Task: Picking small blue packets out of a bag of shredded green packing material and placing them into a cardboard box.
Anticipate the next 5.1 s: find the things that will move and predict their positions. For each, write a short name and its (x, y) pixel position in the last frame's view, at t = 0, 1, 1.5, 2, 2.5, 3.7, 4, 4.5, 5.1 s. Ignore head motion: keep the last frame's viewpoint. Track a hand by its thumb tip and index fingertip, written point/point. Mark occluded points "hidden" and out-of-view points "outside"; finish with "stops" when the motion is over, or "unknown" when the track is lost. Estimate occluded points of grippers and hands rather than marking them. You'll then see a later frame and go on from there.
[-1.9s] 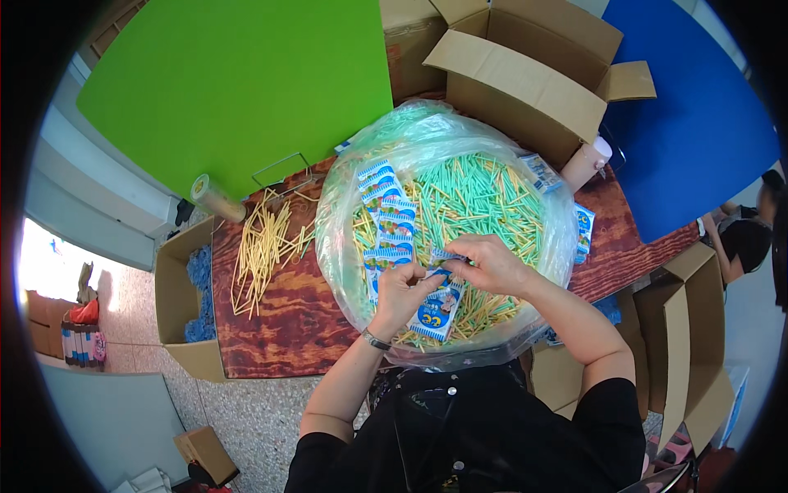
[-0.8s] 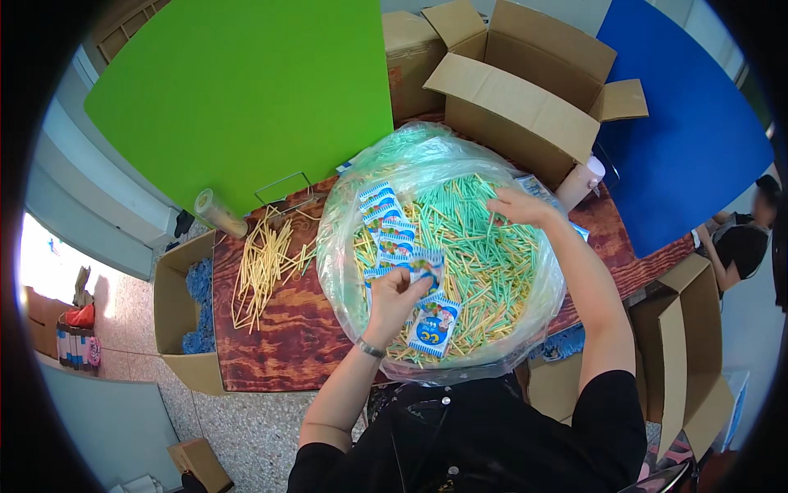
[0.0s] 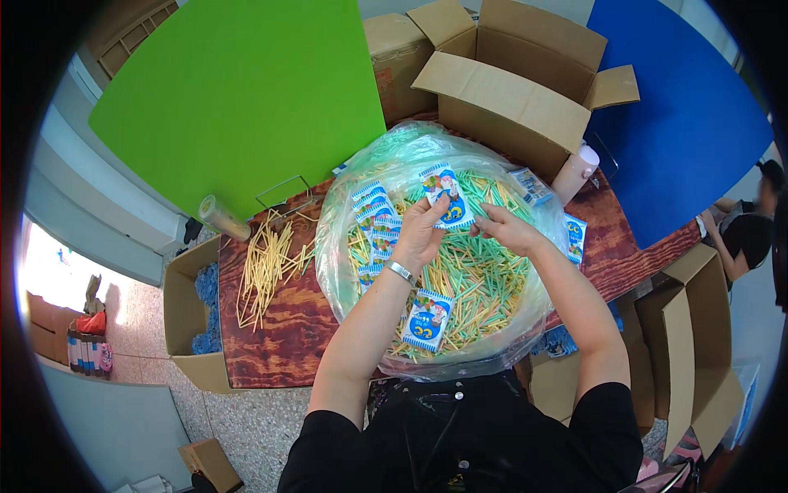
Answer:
small blue printed packet: (446, 197) (419, 251) (403, 252) (381, 278) (379, 282) stops
small blue printed packet: (427, 320) (427, 320) (427, 320) (427, 320) (425, 322) (420, 287) (422, 286) (421, 281) (420, 272)
bunch of green candy sticks: (480, 226) (443, 237) hidden hidden hidden hidden hidden hidden hidden
bunch of green candy sticks: hidden hidden hidden hidden hidden hidden hidden (451, 208) (477, 212)
left hand: (446, 198)/(451, 194) (423, 254)/(412, 248) (411, 274)/(401, 260) (384, 318)/(381, 311) (394, 311)/(390, 298) (419, 292)/(416, 298) (424, 297)/(409, 302) (425, 292)/(409, 296) (428, 279)/(420, 282)
right hand: (473, 222)/(467, 221) (459, 244)/(466, 229) (416, 256)/(393, 221) (388, 270)/(379, 256) (432, 295)/(442, 281) (427, 284)/(425, 264) (438, 283)/(431, 263) (443, 203)/(459, 201) (468, 199)/(466, 204)

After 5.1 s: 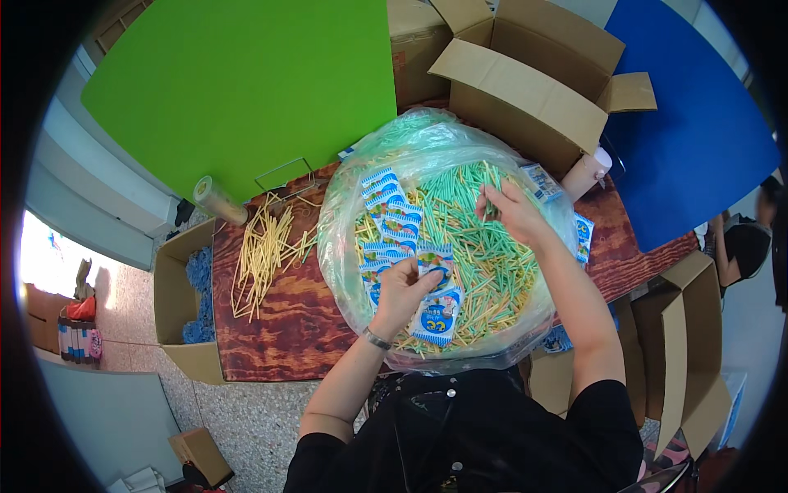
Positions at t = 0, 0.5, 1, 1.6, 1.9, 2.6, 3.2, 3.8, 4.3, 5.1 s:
small blue printed packet: (433, 265) (450, 252) (419, 262) (413, 265) (405, 279) (389, 299) (372, 292) (372, 292) (372, 292) hidden
small blue printed packet: (436, 316) (436, 316) (436, 316) (436, 316) (436, 316) (442, 307) (436, 279) (420, 266) (419, 256) (422, 265)
bunch of green candy sticks: (491, 206) (480, 220) (451, 249) (426, 249) hidden hidden hidden hidden hidden hidden
bunch of green candy sticks: hidden hidden hidden hidden hidden hidden hidden (446, 192) (481, 213) (453, 241)
left hand: (441, 273)/(432, 275) (456, 261)/(457, 251) (428, 267)/(413, 264) (427, 277)/(412, 257) (418, 283)/(396, 258) (388, 302)/(374, 289) (431, 289)/(423, 293) (422, 282)/(409, 292) (420, 271)/(418, 268) (421, 264)/(411, 266)
right hand: (484, 192)/(480, 196) (476, 220)/(459, 207) (468, 260)/(477, 248) (452, 264)/(440, 236) (424, 299)/(379, 237) (456, 288)/(460, 281) (440, 271)/(439, 260) (438, 187)/(456, 179) (469, 201)/(469, 202) (470, 250)/(477, 238)

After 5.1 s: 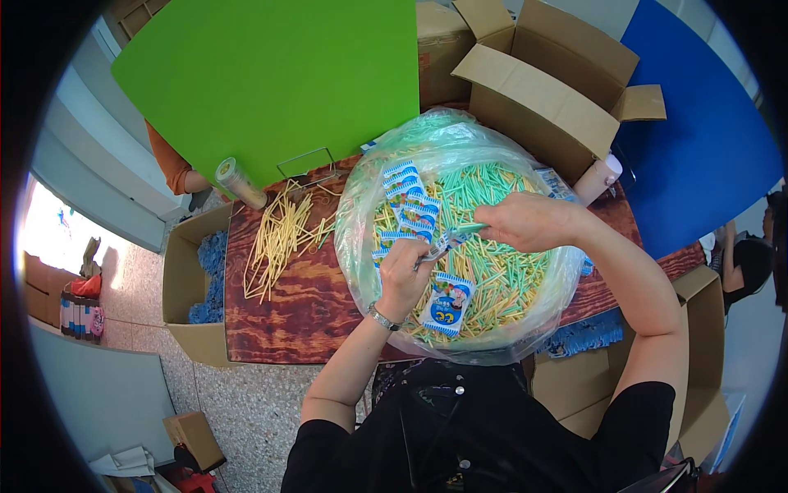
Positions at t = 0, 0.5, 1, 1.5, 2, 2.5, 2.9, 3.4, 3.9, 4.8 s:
small blue printed packet: (440, 248) (431, 251) (421, 253) (397, 292) (407, 286) (392, 273) (392, 273) (392, 273) hidden hidden
small blue printed packet: (447, 304) (447, 304) (447, 304) (447, 304) (453, 290) (457, 279) (450, 260) (441, 256) (437, 250) (445, 254)
bunch of green candy sticks: (469, 229) (450, 236) hidden hidden hidden hidden hidden hidden hidden hidden
bunch of green candy sticks: hidden hidden hidden hidden hidden hidden hidden hidden (505, 196) (511, 236)
left hand: (437, 252)/(427, 252) (441, 253)/(434, 241) (446, 255)/(434, 241) (389, 300)/(387, 297) (405, 290)/(395, 279) (445, 284)/(442, 285) (450, 275)/(438, 278) (441, 271)/(427, 275) (439, 263)/(426, 270) (440, 267)/(432, 272)
right hand: (485, 239)/(492, 229) (483, 227)/(482, 224) (430, 258)/(401, 219) (459, 235)/(462, 227) (470, 277)/(472, 270) (463, 268)/(467, 257) (464, 244)/(462, 235) (490, 197)/(498, 192) (502, 185)/(502, 191) (509, 240)/(517, 226)

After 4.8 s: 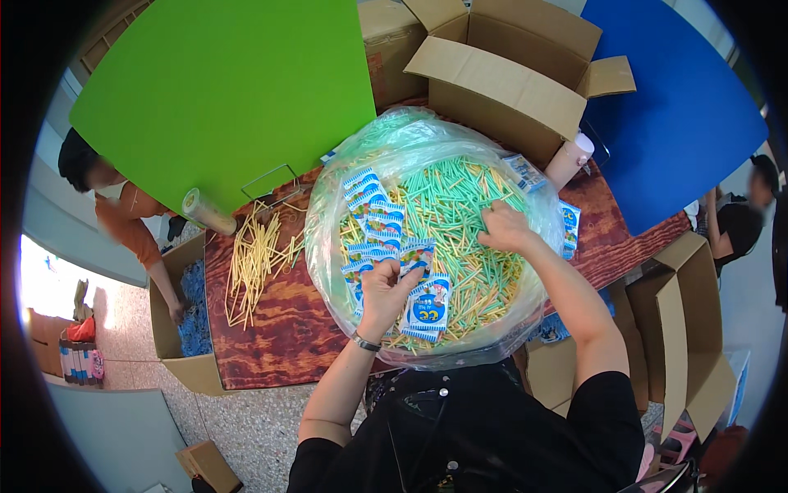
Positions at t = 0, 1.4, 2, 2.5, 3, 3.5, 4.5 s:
small blue printed packet: (416, 260) (455, 246) (434, 256) (429, 264) (426, 269) (414, 268) (378, 301)
bunch of green candy sticks: (485, 230) (495, 228) (484, 224) (454, 248) (444, 255) (418, 257) hidden
left hand: (414, 273)/(406, 279) (455, 242)/(464, 235) (437, 265)/(425, 264) (424, 268)/(414, 267) (415, 274)/(412, 270) (425, 276)/(412, 262) (378, 323)/(361, 298)
right hand: (483, 234)/(490, 219) (486, 218)/(477, 223) (482, 239)/(489, 234) (474, 251)/(480, 239) (474, 248)/(477, 246) (441, 250)/(442, 242) (387, 301)/(372, 277)

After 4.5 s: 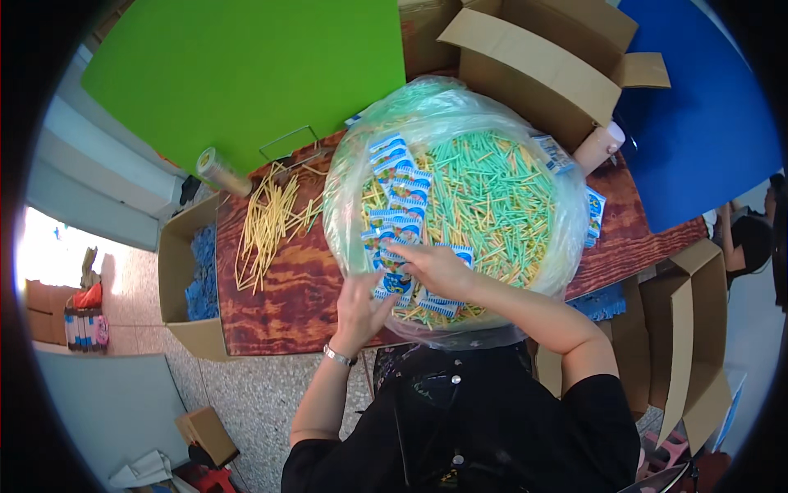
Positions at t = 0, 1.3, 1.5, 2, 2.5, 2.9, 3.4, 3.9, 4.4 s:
small blue printed packet: (447, 274) (447, 274) (447, 274) (447, 273) (439, 268) (434, 268) (431, 267) (425, 244) (436, 249)
left hand: (393, 294)/(377, 266) (399, 291)/(400, 284) (423, 294)/(415, 278) (438, 282)/(426, 255) (444, 277)/(435, 269) (443, 276)/(433, 268) (439, 278)/(432, 263) (441, 255)/(433, 238) (450, 262)/(443, 248)
right hand: (404, 271)/(390, 245) (511, 178)/(509, 172) (472, 257)/(478, 245) (466, 266)/(466, 254) (467, 224)/(461, 217) (472, 159)/(480, 158) (478, 139)/(482, 140) (411, 195)/(403, 178) (454, 246)/(450, 236)

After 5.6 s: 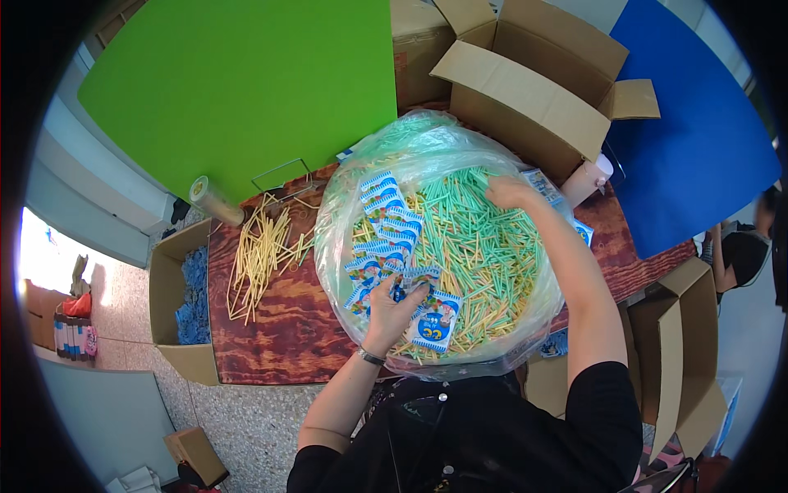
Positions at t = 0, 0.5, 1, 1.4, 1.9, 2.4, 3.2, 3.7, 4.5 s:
small blue printed packet: (419, 283) (462, 235) (433, 262) (424, 262) (424, 270) (426, 276) (336, 281) hidden hidden
small blue printed packet: (435, 323) (435, 323) (435, 323) (435, 323) (435, 323) (435, 323) (435, 323) (421, 284) (427, 278)
bunch of green candy sticks: (490, 197) (488, 261) (489, 244) (462, 246) (454, 257) (456, 256) hidden hidden hidden
left hand: (424, 288)/(419, 275) (469, 235)/(469, 218) (441, 268)/(427, 265) (435, 269)/(424, 258) (434, 278)/(420, 268) (431, 282)/(417, 273) (348, 274)/(345, 267) (418, 292)/(416, 289) (432, 287)/(420, 293)
right hand: (488, 194)/(495, 194) (484, 253)/(478, 259) (489, 251)/(486, 251) (470, 255)/(473, 240) (477, 259)/(480, 246) (479, 258)/(488, 250) (408, 287)/(399, 271) (422, 283)/(424, 270) (471, 204)/(484, 201)

